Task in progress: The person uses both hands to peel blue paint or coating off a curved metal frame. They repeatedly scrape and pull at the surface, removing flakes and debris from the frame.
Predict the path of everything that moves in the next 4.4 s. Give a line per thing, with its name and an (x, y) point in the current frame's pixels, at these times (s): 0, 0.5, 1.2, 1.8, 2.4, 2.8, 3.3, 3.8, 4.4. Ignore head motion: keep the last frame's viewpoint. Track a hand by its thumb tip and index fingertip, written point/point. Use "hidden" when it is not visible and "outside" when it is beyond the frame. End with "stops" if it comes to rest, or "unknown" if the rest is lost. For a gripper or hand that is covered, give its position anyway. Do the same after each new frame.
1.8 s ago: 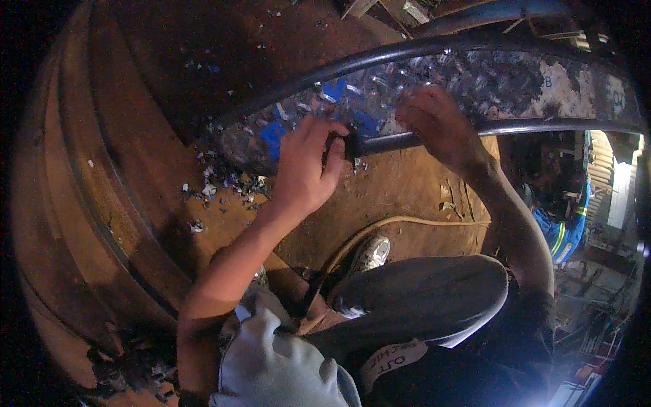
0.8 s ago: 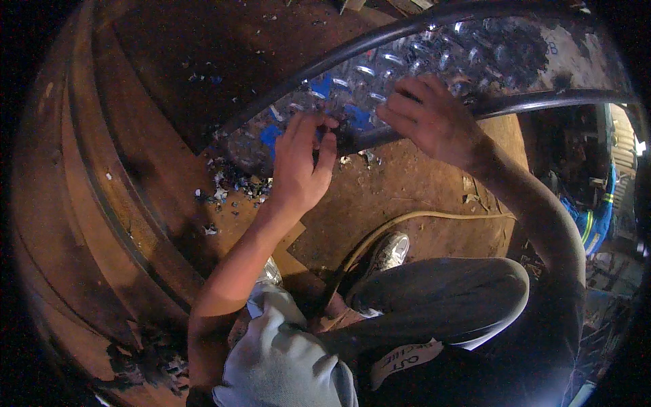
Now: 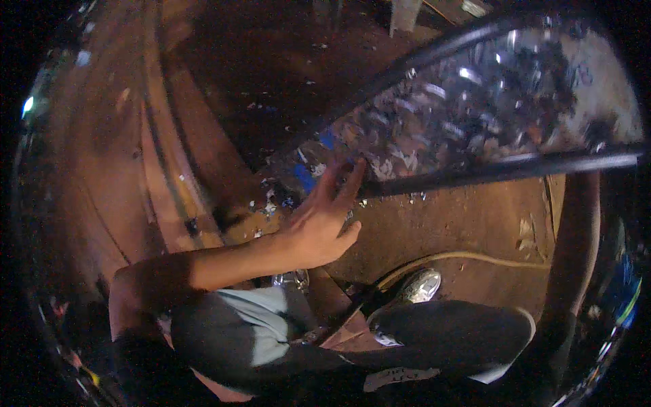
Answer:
curved metal tread plate frame: (478, 107) (470, 96) (489, 98) (499, 101) (504, 99) stops
left hand: (352, 220)/(357, 160) (387, 212)/(358, 162) (422, 195)/(395, 151) (403, 176)/(395, 157) (393, 183)/(384, 167) (403, 179)/(393, 167) (404, 185)/(389, 167) (405, 178)/(388, 155) (408, 171)/(395, 166)
right hand: (526, 111)/(525, 112) (507, 100)/(506, 101) unknown

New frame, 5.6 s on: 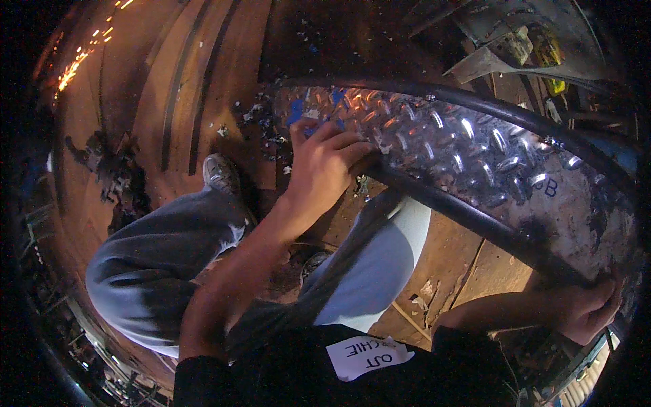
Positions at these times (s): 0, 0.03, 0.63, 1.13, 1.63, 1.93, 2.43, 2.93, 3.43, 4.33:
left hand: (363, 161)/(367, 148) (364, 161)/(368, 149) (370, 164)/(378, 135) (366, 149)/(369, 122) (363, 159)/(370, 143) (361, 159)/(379, 129) (368, 153)/(374, 126) (366, 150)/(374, 137) (376, 152)/(382, 124) (371, 146)/(377, 130)

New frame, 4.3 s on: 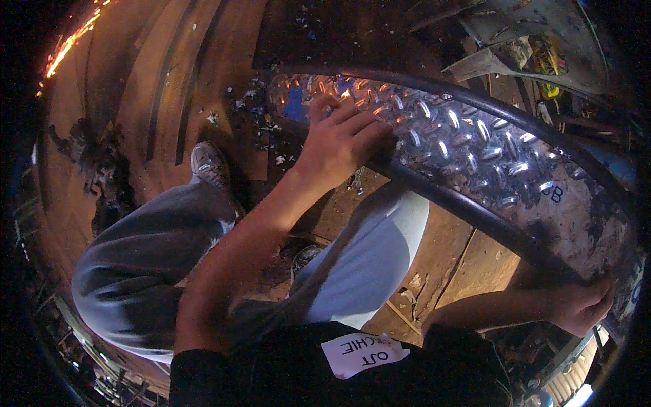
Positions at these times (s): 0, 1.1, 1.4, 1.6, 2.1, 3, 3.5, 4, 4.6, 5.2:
left hand: (375, 144)/(384, 128) (375, 145)/(383, 131) (375, 146)/(389, 131) (378, 145)/(393, 126) (386, 151)/(397, 125) (384, 157)/(384, 133) (383, 144)/(381, 134) (377, 140)/(374, 128) (383, 152)/(373, 131) (381, 144)/(382, 127)

